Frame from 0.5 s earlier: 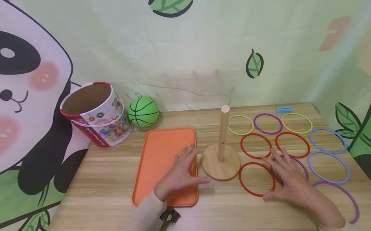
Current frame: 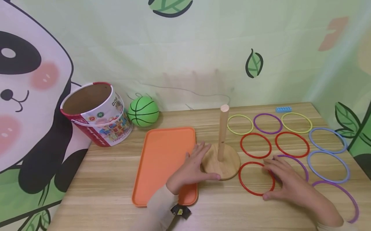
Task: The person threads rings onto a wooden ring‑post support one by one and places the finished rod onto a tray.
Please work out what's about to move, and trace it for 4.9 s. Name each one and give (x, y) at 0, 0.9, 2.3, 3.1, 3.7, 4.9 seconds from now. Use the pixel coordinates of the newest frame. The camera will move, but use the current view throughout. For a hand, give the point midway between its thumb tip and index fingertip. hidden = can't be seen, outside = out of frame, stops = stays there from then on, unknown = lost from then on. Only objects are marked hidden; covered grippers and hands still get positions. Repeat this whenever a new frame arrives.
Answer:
red plastic ring: (257, 179) (257, 179) (257, 177) (259, 172) (259, 169) (262, 146)
right hand: (252, 177) (259, 184) (259, 182) (261, 179) (261, 178) (266, 158)

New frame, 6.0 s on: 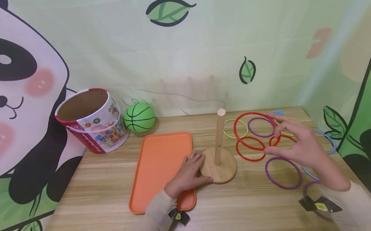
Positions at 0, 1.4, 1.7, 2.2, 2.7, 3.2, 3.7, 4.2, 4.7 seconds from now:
red plastic ring: (257, 132) (250, 114) (246, 112) (235, 113) (227, 116) (226, 122) (224, 128) (224, 136) (227, 140)
right hand: (262, 145) (260, 128) (256, 127) (245, 126) (237, 128) (235, 134) (232, 139) (231, 147) (235, 150)

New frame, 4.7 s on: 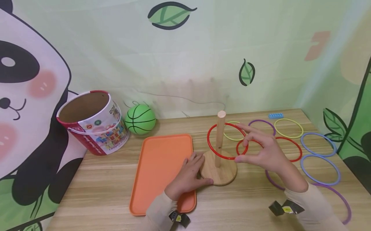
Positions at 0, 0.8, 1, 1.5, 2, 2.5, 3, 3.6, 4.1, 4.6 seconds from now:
red plastic ring: (228, 141) (227, 147) (228, 148) (227, 150) (226, 151) (223, 155) (222, 158) (221, 159) (221, 161) (220, 165)
right hand: (235, 152) (234, 157) (234, 157) (232, 159) (231, 160) (229, 163) (226, 165) (225, 166) (224, 168) (224, 171)

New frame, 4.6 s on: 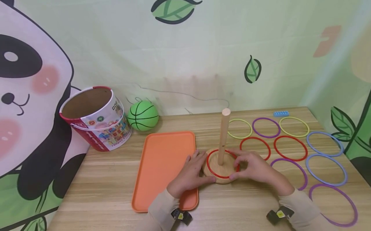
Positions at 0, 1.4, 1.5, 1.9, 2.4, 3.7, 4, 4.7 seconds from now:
right hand: (227, 170) (218, 163) (218, 163) (223, 157) (240, 146) (252, 154) (253, 156) (255, 159)

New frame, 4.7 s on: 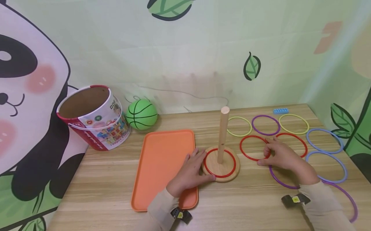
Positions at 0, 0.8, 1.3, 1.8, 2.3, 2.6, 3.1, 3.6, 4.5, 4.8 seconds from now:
red plastic ring: (254, 148) (255, 147) (255, 145) (255, 141) (255, 141) (256, 139) (255, 137) (254, 134) (256, 129) (258, 127)
right hand: (254, 157) (253, 156) (253, 154) (252, 151) (253, 149) (253, 148) (253, 145) (252, 142) (257, 140) (258, 139)

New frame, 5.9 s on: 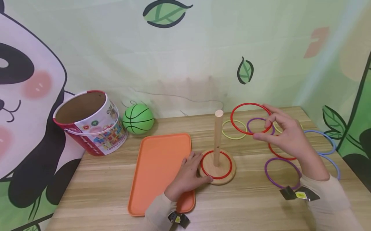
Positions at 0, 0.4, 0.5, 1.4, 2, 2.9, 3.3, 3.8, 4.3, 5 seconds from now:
red plastic ring: (252, 119) (251, 115) (251, 114) (252, 102) (249, 97) (239, 99) (235, 105) (230, 108) (228, 114) (225, 121)
right hand: (254, 132) (253, 129) (254, 128) (256, 119) (254, 114) (246, 117) (242, 123) (238, 125) (236, 130) (233, 135)

